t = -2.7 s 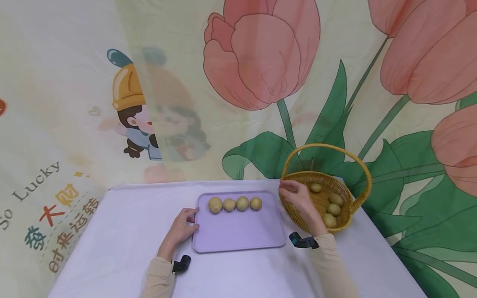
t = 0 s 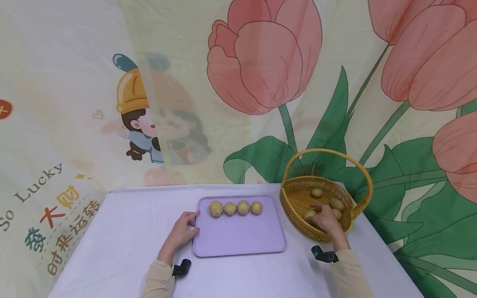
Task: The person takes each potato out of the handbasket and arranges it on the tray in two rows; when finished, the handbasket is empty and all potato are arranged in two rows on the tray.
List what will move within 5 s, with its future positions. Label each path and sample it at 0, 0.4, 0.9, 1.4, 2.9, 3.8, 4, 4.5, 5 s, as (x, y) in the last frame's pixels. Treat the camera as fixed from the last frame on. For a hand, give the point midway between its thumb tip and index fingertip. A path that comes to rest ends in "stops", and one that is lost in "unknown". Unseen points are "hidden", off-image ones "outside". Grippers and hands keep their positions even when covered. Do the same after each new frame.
yellow-brown potato: (311, 216) (309, 215) (303, 204) (291, 200) (222, 229) (216, 232) stops
right hand: (310, 213) (308, 212) (305, 201) (292, 198) (221, 228) (214, 230) (215, 228) (220, 225) (235, 214)

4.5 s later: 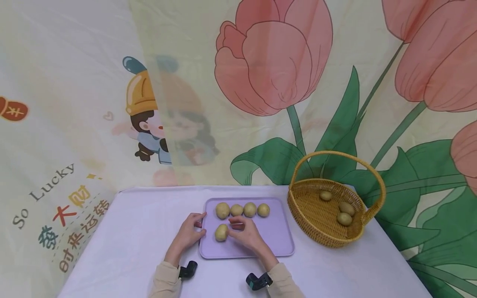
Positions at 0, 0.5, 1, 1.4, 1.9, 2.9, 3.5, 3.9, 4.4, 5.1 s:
right hand: (227, 228) (241, 217) (268, 200) (288, 194) (308, 190) (325, 193) (324, 198) (325, 196) (324, 198) (321, 195)

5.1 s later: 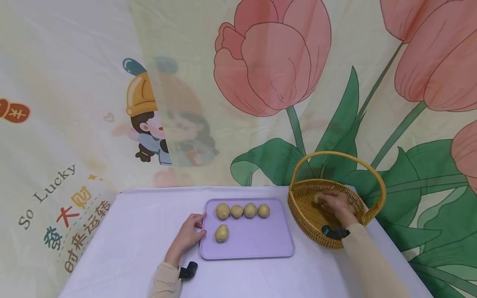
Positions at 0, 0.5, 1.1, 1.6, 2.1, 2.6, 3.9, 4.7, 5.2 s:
yellow-brown potato: (318, 198) (312, 194) (303, 193) (293, 201) (277, 211) (259, 222) (238, 233) stops
right hand: (321, 196) (315, 191) (307, 192) (296, 199) (279, 210) (261, 222) (239, 232) stops

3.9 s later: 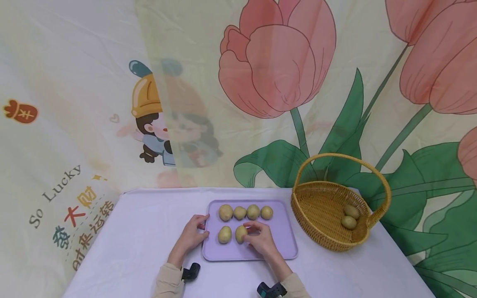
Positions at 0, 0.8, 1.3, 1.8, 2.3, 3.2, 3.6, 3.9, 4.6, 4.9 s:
right hand: (242, 234) (240, 233) (241, 232) (245, 231) (258, 220) (287, 203) (299, 202) (307, 202) (317, 204) (325, 205)

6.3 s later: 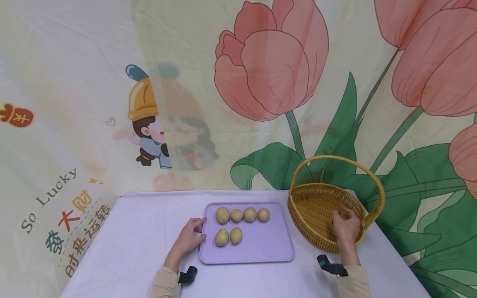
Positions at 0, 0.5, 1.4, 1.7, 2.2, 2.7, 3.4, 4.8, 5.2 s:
yellow-brown potato: hidden hidden (318, 217) (320, 218) (318, 216) (317, 215) (315, 212) (295, 215) (279, 221)
right hand: (339, 210) (337, 211) (325, 212) (323, 212) (319, 213) (319, 213) (317, 209) (296, 214) (281, 220)

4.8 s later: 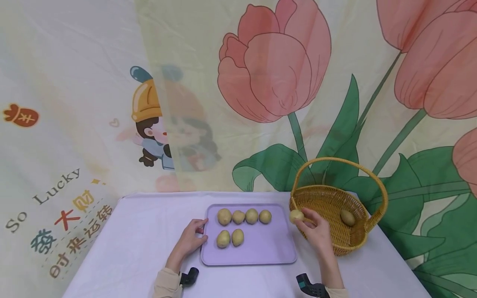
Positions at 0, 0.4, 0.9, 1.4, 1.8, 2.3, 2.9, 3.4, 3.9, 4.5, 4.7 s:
yellow-brown potato: (297, 217) (281, 222) (268, 227) (257, 234) (253, 235) stops
right hand: (298, 216) (283, 222) (268, 228) (257, 233) (253, 234) (251, 235) (250, 236) (260, 232) (274, 221) (295, 208) (301, 204)

